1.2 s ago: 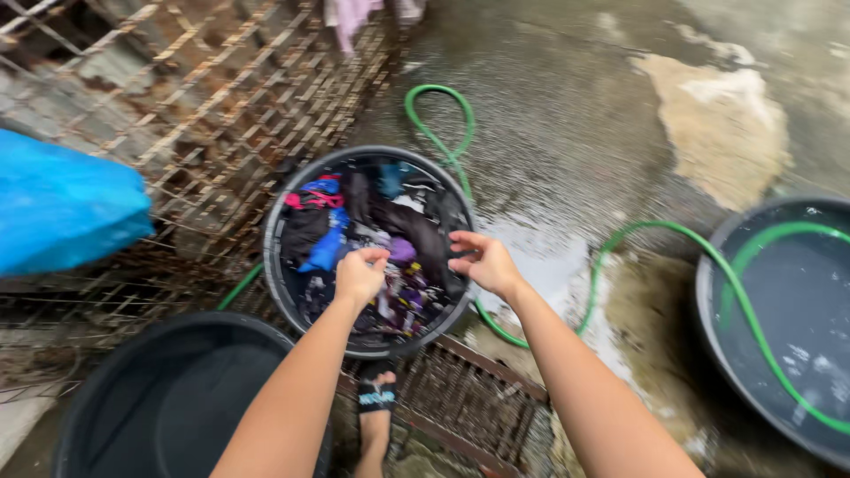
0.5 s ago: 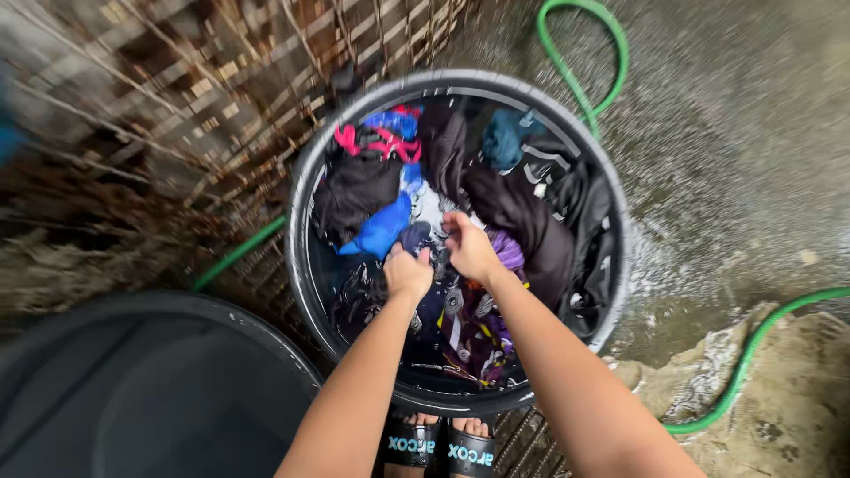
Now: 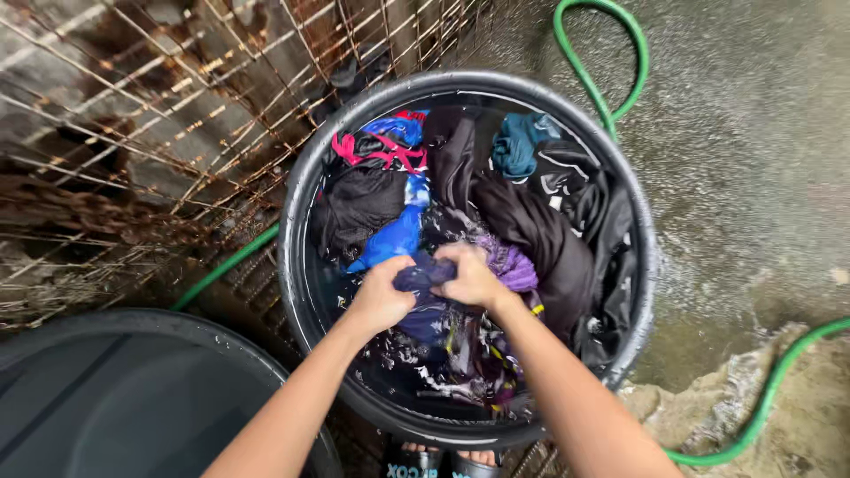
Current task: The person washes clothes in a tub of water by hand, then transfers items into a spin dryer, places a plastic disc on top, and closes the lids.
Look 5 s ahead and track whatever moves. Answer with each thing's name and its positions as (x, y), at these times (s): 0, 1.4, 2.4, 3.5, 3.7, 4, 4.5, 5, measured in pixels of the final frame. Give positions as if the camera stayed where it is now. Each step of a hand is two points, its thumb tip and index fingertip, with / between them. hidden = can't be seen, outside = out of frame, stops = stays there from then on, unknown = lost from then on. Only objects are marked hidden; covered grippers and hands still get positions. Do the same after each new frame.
navy blue garment: (422, 285) (411, 143) hidden hidden hidden outside outside outside
left hand: (413, 292)/(416, 277) (401, 238)/(378, 189) unknown
right hand: (436, 294)/(441, 258) (543, 56)/outside unknown

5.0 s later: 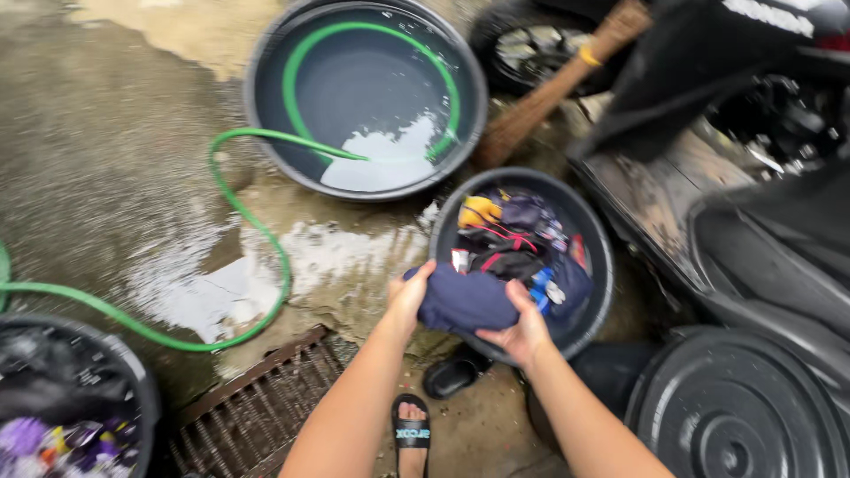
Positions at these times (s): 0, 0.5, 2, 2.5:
navy blue garment: (465, 300) (516, 261) hidden hidden
purple garment with yellow trim: (46, 442) (46, 442) (79, 445) (111, 418)
left hand: (432, 263)/(427, 270) (452, 266)/(422, 240) (66, 473)/(50, 465) (115, 475)/(94, 461)
right hand: (511, 283)/(501, 282) (552, 258)/(568, 249) (56, 456)/(15, 457) (96, 449)/(86, 435)

